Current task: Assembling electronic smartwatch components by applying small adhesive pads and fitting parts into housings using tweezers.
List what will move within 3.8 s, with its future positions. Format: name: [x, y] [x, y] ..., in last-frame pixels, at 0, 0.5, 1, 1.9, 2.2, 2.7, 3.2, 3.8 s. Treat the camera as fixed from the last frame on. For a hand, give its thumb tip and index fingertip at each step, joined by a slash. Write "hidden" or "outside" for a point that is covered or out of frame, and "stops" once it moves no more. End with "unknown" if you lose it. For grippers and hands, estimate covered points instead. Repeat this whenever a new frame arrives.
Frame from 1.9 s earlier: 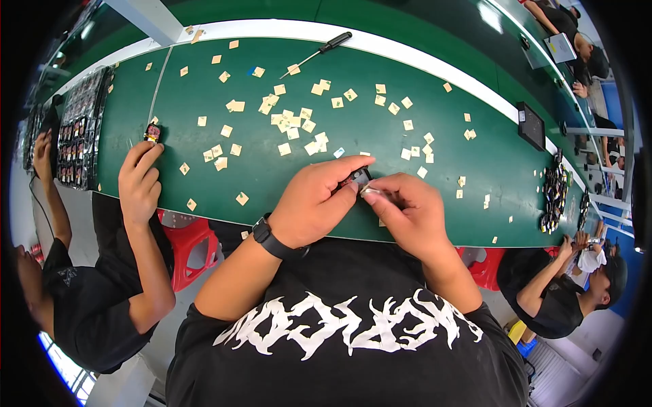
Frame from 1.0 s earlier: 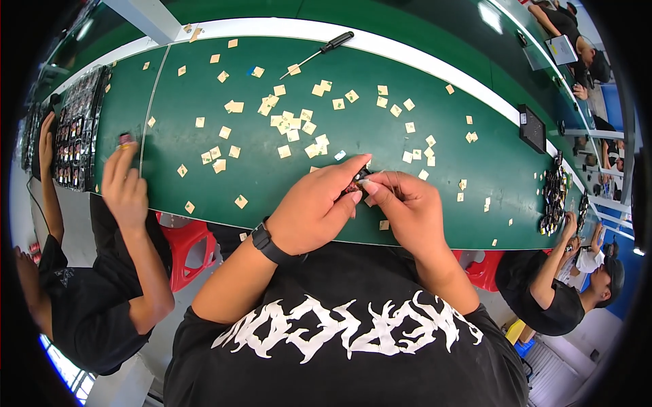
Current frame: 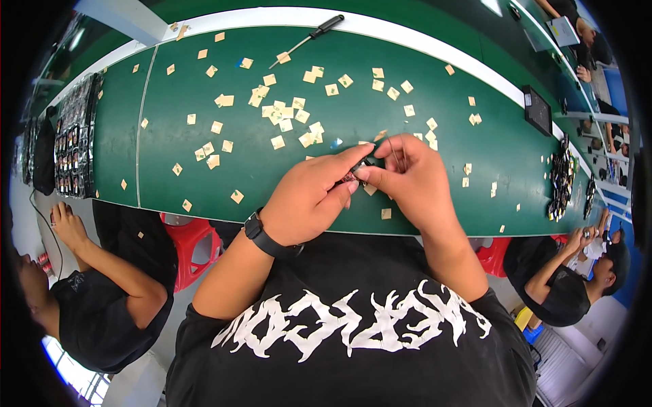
black smartwatch housing with battery: [360, 169] [349, 163] [341, 163] [348, 166] [343, 165] [327, 160] [376, 150] [257, 135]
metal tweezers: [393, 155] [376, 182] [356, 196] [505, 184] [538, 196] hidden hidden hidden
tan adhesive backing square: [380, 135] [360, 156] [339, 177] hidden hidden hidden hidden hidden
left hand: [348, 187]/[370, 146] [347, 176]/[353, 138] [339, 175]/[344, 133] [334, 175]/[343, 139] [330, 171]/[337, 140] [319, 169]/[322, 140] [342, 181]/[341, 118] [273, 185]/[277, 109]
right hand: [365, 168]/[381, 159] [366, 185]/[367, 154] [360, 192]/[345, 155] [507, 187]/[508, 178] [537, 198]/[539, 194] [556, 163]/[561, 168] [555, 162]/[558, 164] [553, 160]/[557, 164]

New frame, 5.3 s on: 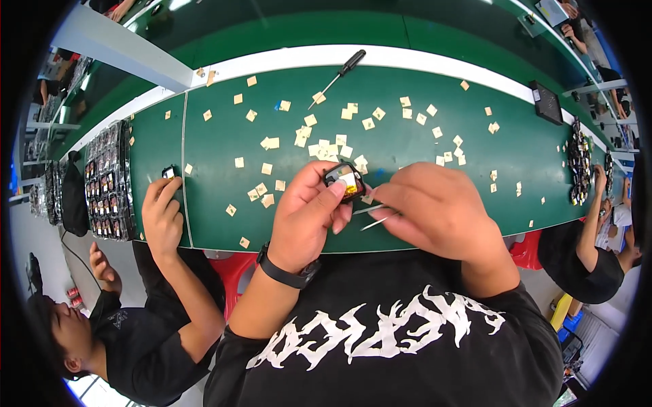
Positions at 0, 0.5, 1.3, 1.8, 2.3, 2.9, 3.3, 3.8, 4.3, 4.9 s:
black smartwatch housing with battery: [344, 182] [365, 202] [373, 225] [377, 219] [374, 210] [369, 203] [375, 204] [368, 196] stops
metal tweezers: [377, 215] [389, 196] [398, 217] [396, 238] [389, 249] [408, 233] [411, 218] [415, 200] [419, 188] [411, 194]
tan adhesive backing square: hidden hidden [391, 208] [376, 247] [370, 245] [398, 234] hidden hidden hidden hidden
left hand: [338, 183]/[349, 172] [373, 218]/[368, 182] [373, 236]/[386, 202] [371, 228]/[387, 196] [370, 224]/[380, 180] [361, 216]/[372, 171] [355, 217]/[374, 171] [359, 212]/[364, 164] [362, 211]/[370, 170] [364, 210]/[374, 185]
right hand: [390, 212]/[389, 197] [398, 205]/[406, 203] [400, 231]/[398, 219] [396, 237]/[389, 221] [389, 227]/[381, 215] [376, 225]/[375, 216] [384, 214]/[387, 197] [378, 208]/[384, 190] [389, 200]/[390, 190] [380, 203]/[376, 197]

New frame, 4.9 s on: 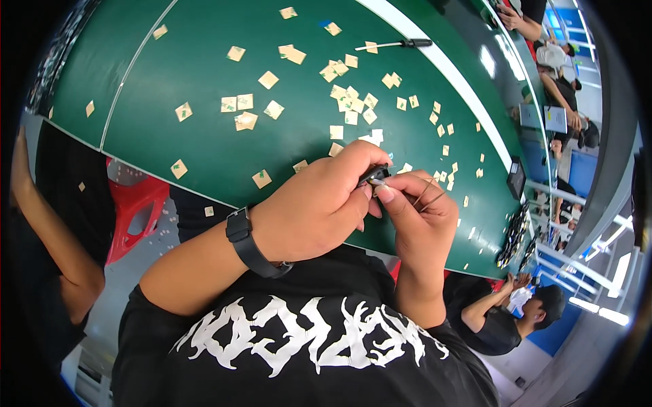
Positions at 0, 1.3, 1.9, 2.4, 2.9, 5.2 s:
black smartwatch housing with battery: [375, 176] [360, 180] [442, 195] [262, 75] [137, 53] [420, 159]
metal tweezers: [424, 196] [377, 228] hidden hidden hidden [455, 247]
tan adhesive backing square: hidden [361, 224] [517, 298] [528, 316] hidden hidden
left hand: [361, 190]/[383, 168] [356, 198]/[385, 164] [334, 162]/[336, 153] [149, 67]/[148, 48] [101, 62]/[102, 42] [425, 240]/[440, 216]
right hand: [382, 190]/[380, 182] [359, 216]/[379, 183] [512, 300]/[494, 308] [526, 311]/[516, 316] [492, 260]/[496, 267] [453, 250]/[460, 246]

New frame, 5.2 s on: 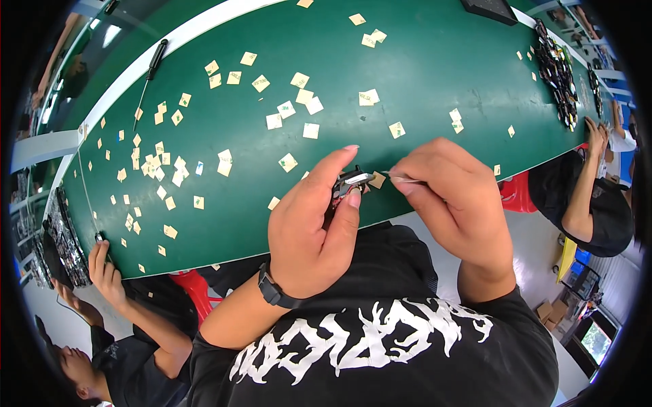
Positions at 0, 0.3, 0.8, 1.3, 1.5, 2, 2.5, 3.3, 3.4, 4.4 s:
black smartwatch housing with battery: [350, 183] [353, 187] [360, 192] [359, 189] [357, 188] [350, 201] [354, 192] [357, 188] [357, 188] [353, 204]
metal tweezers: [401, 178] [383, 194] [404, 192] [395, 196] [395, 198] [399, 210] [422, 202] [434, 195] [435, 195] hidden
tan adhesive backing square: hidden hidden hidden hidden hidden hidden [418, 200] [438, 188] [439, 189] [376, 180]
left hand: [347, 196]/[344, 150] [349, 200]/[356, 147] [352, 202]/[367, 154] [354, 204]/[365, 156] [353, 203]/[362, 152] [354, 215]/[363, 159] [351, 205]/[357, 152] [347, 207]/[359, 151] [348, 207]/[359, 150] [343, 220]/[362, 155]
right hand: [404, 183]/[408, 171] [397, 200]/[390, 184] [416, 203]/[420, 191] [404, 202]/[404, 191] [396, 204]/[397, 194] [384, 231]/[395, 187] [373, 207]/[384, 193] [375, 202]/[378, 196] [375, 202]/[377, 196] [360, 202]/[375, 186]

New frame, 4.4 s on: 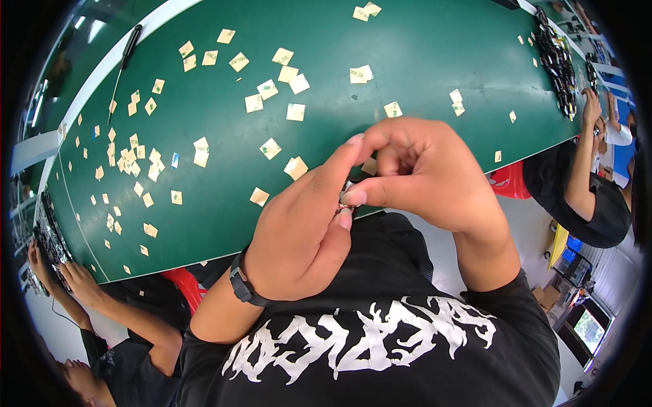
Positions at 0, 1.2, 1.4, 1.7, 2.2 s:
black smartwatch housing with battery: [346, 195] [283, 170] [195, 189] [91, 221] [91, 233]
tan adhesive backing square: [370, 166] [313, 179] [364, 171] stops
left hand: [335, 212]/[357, 139] [291, 176]/[273, 120] [197, 192]/[182, 151] [96, 223]/[90, 211] [87, 236]/[80, 236]
right hand: [354, 193]/[370, 174] [350, 202]/[329, 144] [509, 95]/[513, 79] [543, 58]/[550, 55] [543, 52]/[548, 47]

